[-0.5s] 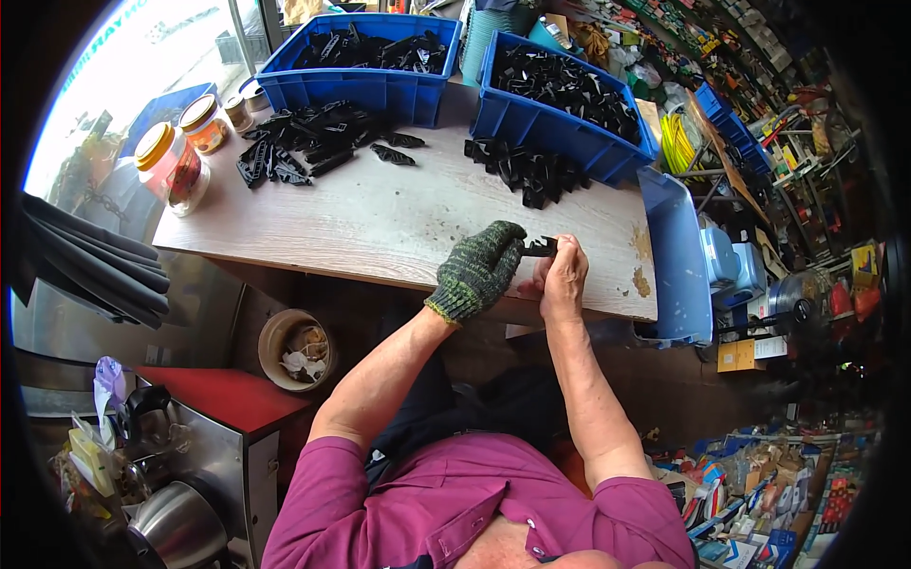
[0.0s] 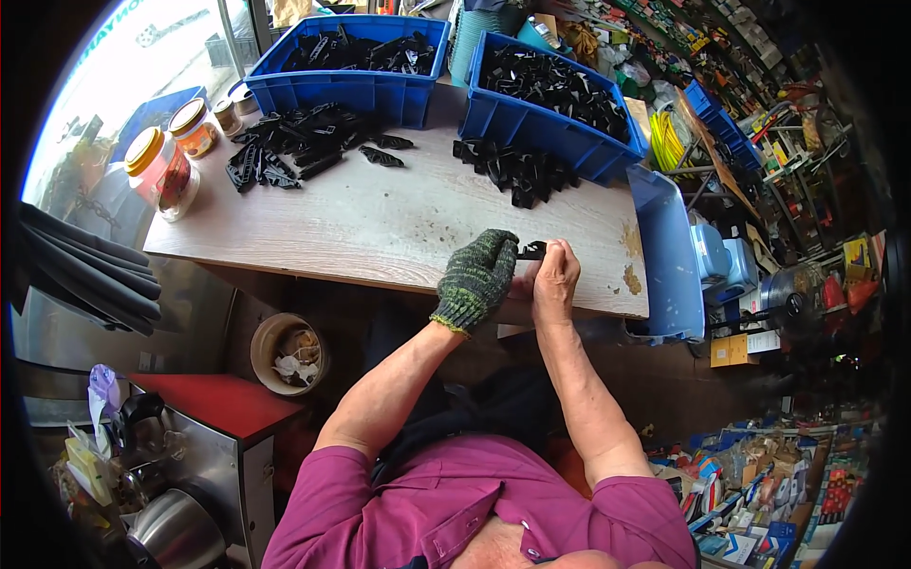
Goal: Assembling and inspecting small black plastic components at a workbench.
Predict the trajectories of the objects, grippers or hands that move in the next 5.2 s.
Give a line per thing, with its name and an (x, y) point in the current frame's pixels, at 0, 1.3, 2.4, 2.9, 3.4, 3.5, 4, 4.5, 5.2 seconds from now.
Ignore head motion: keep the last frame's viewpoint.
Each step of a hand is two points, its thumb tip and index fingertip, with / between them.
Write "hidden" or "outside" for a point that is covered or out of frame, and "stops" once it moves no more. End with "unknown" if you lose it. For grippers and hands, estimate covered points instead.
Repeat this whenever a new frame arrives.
black plastic assembled part: (531, 252) (628, 227) hidden hidden hidden hidden hidden hidden hidden
long black plastic part: (382, 156) hidden (437, 206) (431, 210) (431, 210) (431, 210) (476, 223) (512, 246) (506, 252)
small black plastic clip: hidden hidden (546, 207) (536, 217) (516, 233) (515, 236) (531, 235) (526, 245) (520, 251)
left hand: (512, 246)/(514, 238) (395, 163)/(409, 145) (433, 210)/(433, 195) (514, 245)/(505, 219) (505, 243)/(506, 232) (504, 246)/(505, 233) (464, 234)/(461, 223) (506, 247)/(504, 236) (495, 241)/(496, 231)
right hand: (559, 241)/(546, 253) (645, 228)/(633, 241) (543, 187)/(550, 194) (540, 208)/(545, 214) (519, 222)/(519, 235) (519, 222)/(518, 241) (544, 223)/(532, 245) (542, 229)/(529, 243) (534, 235)/(524, 252)

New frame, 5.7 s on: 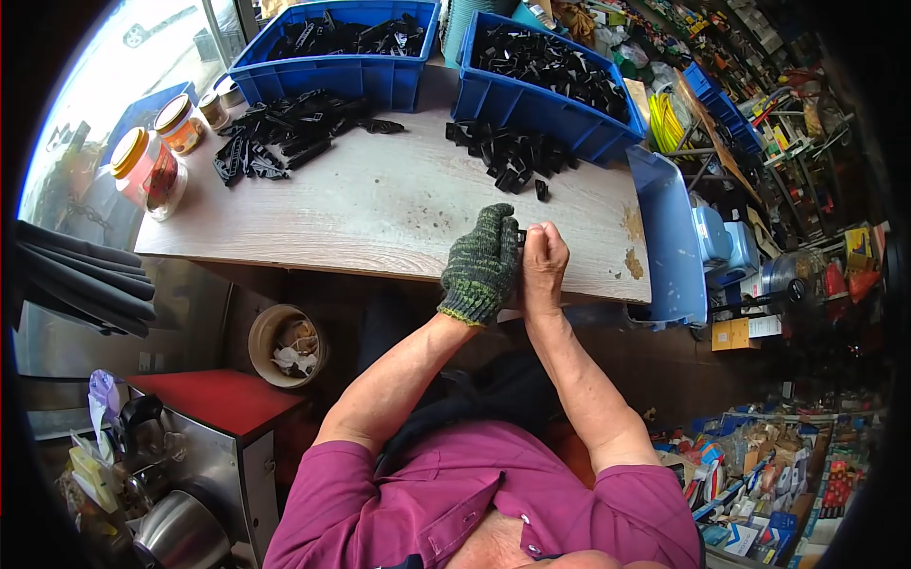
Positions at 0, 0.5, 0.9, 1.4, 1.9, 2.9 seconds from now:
small black plastic clip: (524, 236) (526, 227) (524, 222) (544, 232) hidden hidden
left hand: (509, 227)/(507, 213) (501, 230)/(497, 215) (501, 231)/(502, 223) (507, 238)/(507, 220) (501, 242)/(505, 226) (361, 450)/(354, 432)
right hand: (533, 225)/(530, 247) (542, 221)/(527, 239) (537, 223)/(526, 246) (562, 220)/(552, 245) (613, 223)/(603, 228) (572, 217)/(575, 222)

